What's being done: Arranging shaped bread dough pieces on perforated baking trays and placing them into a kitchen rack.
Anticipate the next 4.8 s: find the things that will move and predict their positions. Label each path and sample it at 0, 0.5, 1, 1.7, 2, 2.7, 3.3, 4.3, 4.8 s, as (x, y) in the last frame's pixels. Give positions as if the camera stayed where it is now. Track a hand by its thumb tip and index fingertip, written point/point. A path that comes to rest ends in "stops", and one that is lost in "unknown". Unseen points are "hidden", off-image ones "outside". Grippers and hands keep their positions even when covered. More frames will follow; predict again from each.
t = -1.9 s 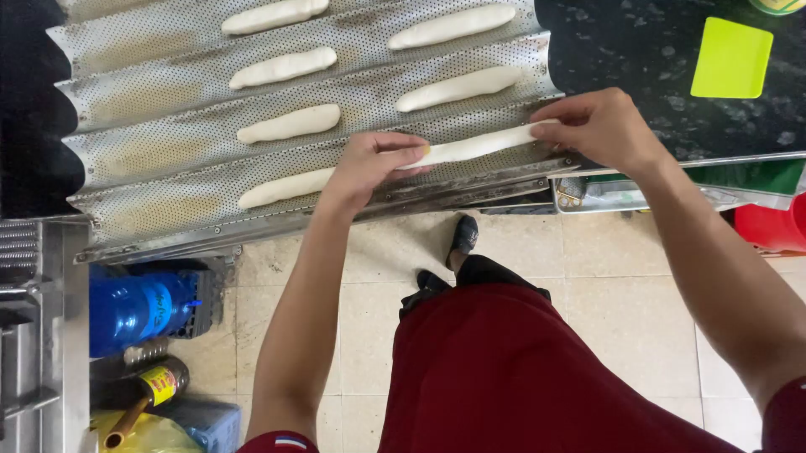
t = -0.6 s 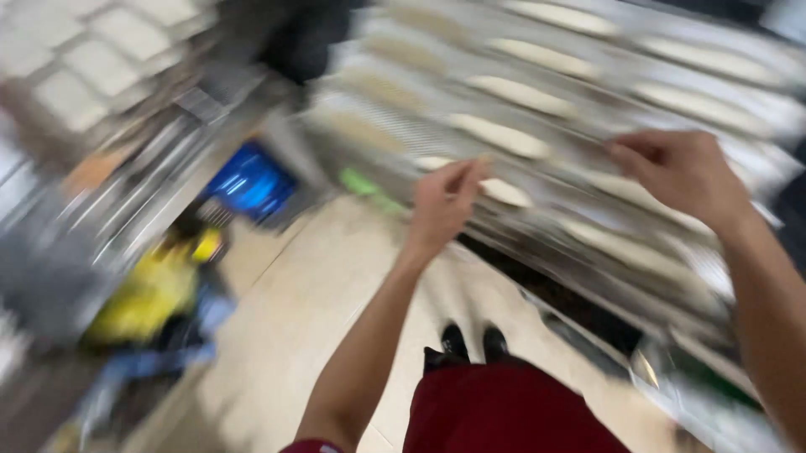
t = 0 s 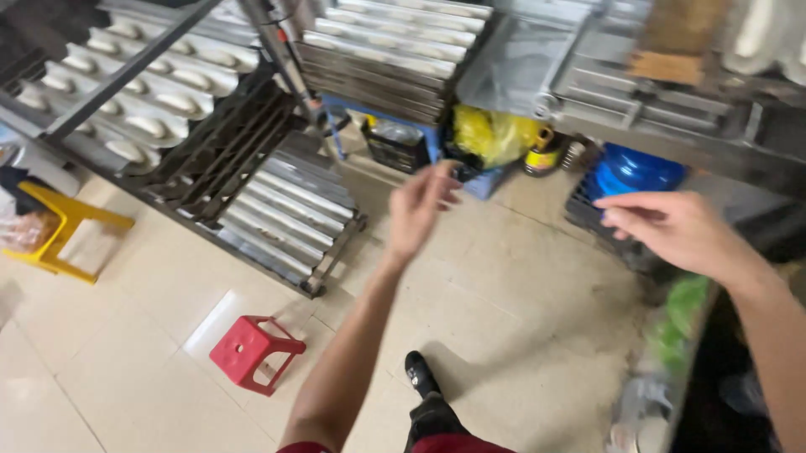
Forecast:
wheeled metal tray rack: (189, 138) (189, 138) (337, 203) outside outside outside (42, 387) stops
left hand: (441, 172)/(452, 164) (261, 115)/(204, 95) (326, 212)/(293, 256) outside outside outside (24, 227)/outside (33, 73)/(55, 77) (109, 115)/(128, 121)
right hand: (619, 216)/(605, 206) (461, 135)/(447, 137) (422, 64)/(422, 39) (291, 238)/(301, 253) (229, 298)/(256, 308) outside (114, 239)/(93, 245) outside outside

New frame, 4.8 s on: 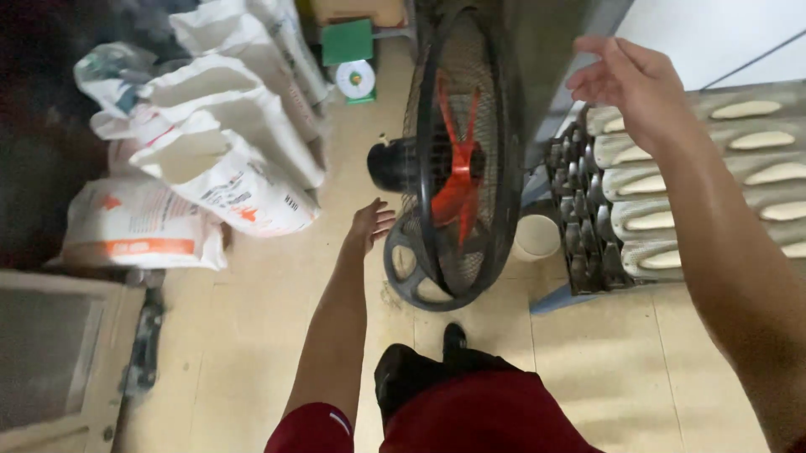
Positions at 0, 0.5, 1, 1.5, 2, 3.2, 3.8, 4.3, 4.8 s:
black standing fan with orange blades: (456, 164) (478, 221) (493, 242) (508, 238) (458, 248) hidden hidden hidden hidden
left hand: (380, 199)/(389, 202) (378, 201)/(393, 209) (436, 206)/(438, 218) (474, 198)/(471, 210) (496, 33)/(488, 63) outside outside unknown
right hand: (611, 41)/(583, 42) (684, 111)/(666, 113) (652, 327)/(659, 317) (604, 400)/(622, 393) outside outside unknown

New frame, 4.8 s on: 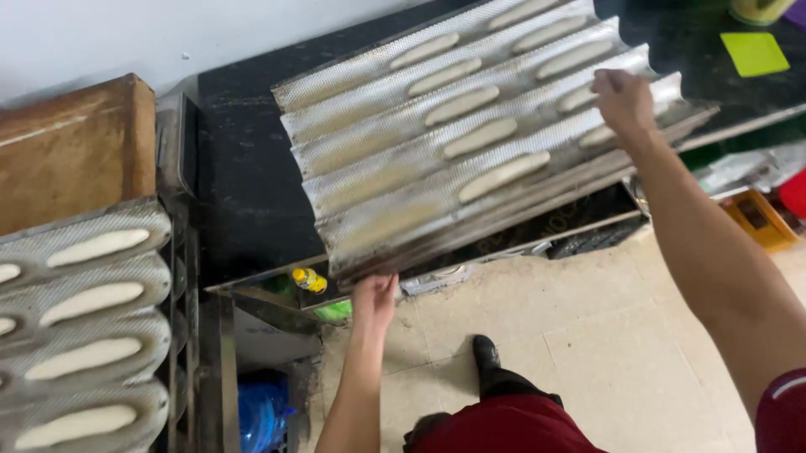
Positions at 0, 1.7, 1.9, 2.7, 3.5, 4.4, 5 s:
perforated metal baking tray: (472, 126) (342, 142) (291, 177) (86, 311) (126, 179) stops
shaped dough piece: (602, 133) (457, 188) (366, 250) (148, 404) hidden hidden hidden
shaped dough piece: hidden hidden hidden (352, 51) (352, 51) (370, 36) (362, 18)
left hand: (380, 278)/(378, 281) (145, 236)/(140, 250) (56, 317)/(69, 321) outside (272, 28)/(277, 32) (369, 29)/(369, 39) (344, 23)/(348, 24)

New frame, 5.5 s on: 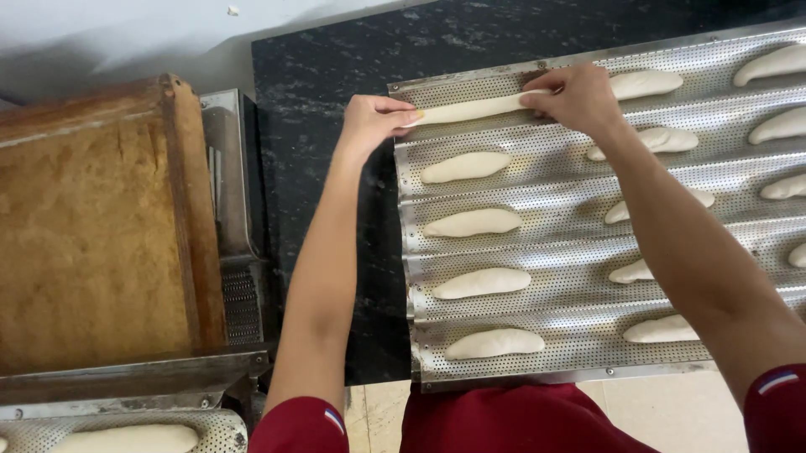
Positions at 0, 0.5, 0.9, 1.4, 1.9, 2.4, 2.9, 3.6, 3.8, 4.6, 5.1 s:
shaped dough piece: (469, 109) (462, 107) (437, 117) stops
shaped dough piece: (466, 166) (466, 166) (440, 162) (459, 157) (462, 147) (462, 160) (457, 160) (423, 173) stops
shaped dough piece: (472, 223) (472, 223) (472, 223) (472, 223) (472, 223) (472, 223) (472, 223) (442, 196) (461, 193) stops
left hand: (415, 114)/(411, 108) (421, 115)/(416, 101) (429, 126)/(425, 120) (463, 153)/(455, 145) (428, 144)/(430, 139) (412, 161)/(405, 154) (414, 160)/(411, 151) (431, 167)/(432, 185) (452, 175)/(448, 186) (411, 183)/(415, 176) (419, 189)/(415, 184)
right hand: (526, 97)/(529, 87) (513, 96)/(515, 81) (439, 173)/(435, 151) (475, 172)/(472, 142) (507, 135)/(505, 128) (518, 146)/(524, 132) (509, 145)/(512, 129) (440, 209)/(439, 194) (463, 209)/(454, 180) (517, 174)/(511, 164) (516, 173)/(516, 163)

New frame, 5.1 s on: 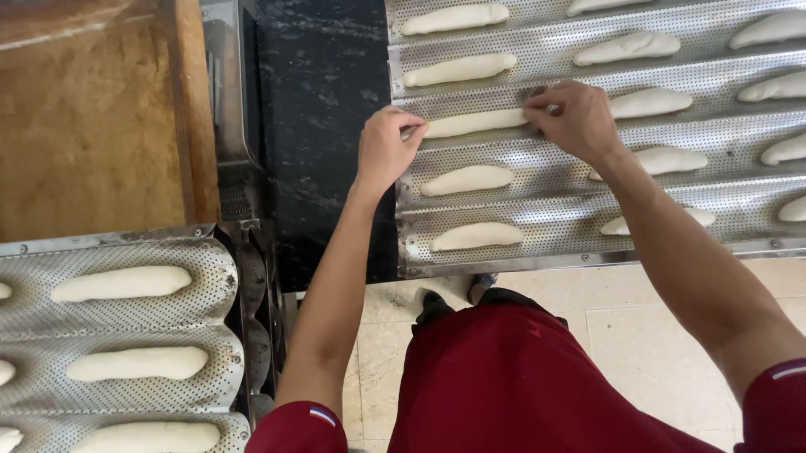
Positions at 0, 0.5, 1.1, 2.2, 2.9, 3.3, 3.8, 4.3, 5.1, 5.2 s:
shaped dough piece: (475, 122) (480, 77) stops
shaped dough piece: (467, 180) (451, 166) (466, 145) (476, 154) (470, 138) stops
shaped dough piece: (477, 237) (477, 237) (477, 237) (477, 237) (459, 197) (463, 189) (468, 179) (467, 179) (564, 105) (564, 105)
shaped dough piece: (607, 4) (607, 4) (607, 4) (607, 4) (607, 4) (607, 4) (607, 4) (607, 4) (607, 4) outside
left hand: (426, 126)/(422, 121) (436, 133)/(433, 130) (467, 147)/(459, 133) (431, 160)/(426, 155) (448, 162)/(452, 177) (467, 182)/(459, 170) (432, 172)/(437, 164) (426, 182)/(416, 174) (531, 22)/(526, 22) outside
right hand: (529, 115)/(529, 104) (453, 181)/(445, 161) (491, 158)/(483, 140) (529, 145)/(529, 134) (460, 200)/(453, 189) (493, 195)/(484, 175) (519, 163)/(518, 154) (529, 168)/(536, 154) (595, 3)/outside outside

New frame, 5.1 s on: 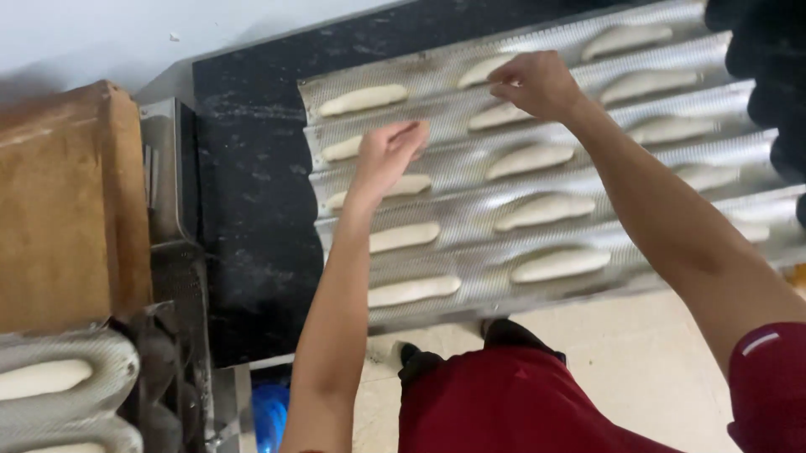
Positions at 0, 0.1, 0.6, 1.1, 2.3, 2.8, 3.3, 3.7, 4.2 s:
shaped dough piece: (485, 70) (486, 73) (498, 72) (533, 34) (575, 26) stops
shaped dough piece: (499, 116) (499, 116) (499, 116) (499, 116) (512, 117) (520, 115) (519, 112) (517, 119) (519, 104)
left hand: (423, 129)/(424, 123) (445, 95)/(443, 93) (478, 59)/(480, 71) (494, 43)/(492, 38) (505, 86)/(503, 83) (524, 111)/(516, 107) (483, 110)/(487, 107) (478, 128)/(468, 123) (483, 126)/(476, 111)
right hand: (490, 93)/(490, 79) (484, 81)/(483, 63) (501, 80)/(491, 56) (540, 38)/(530, 31) (514, 126)/(507, 110) (542, 125)/(535, 103) (568, 101)/(562, 91) (562, 112)/(564, 98) (525, 150)/(518, 135)

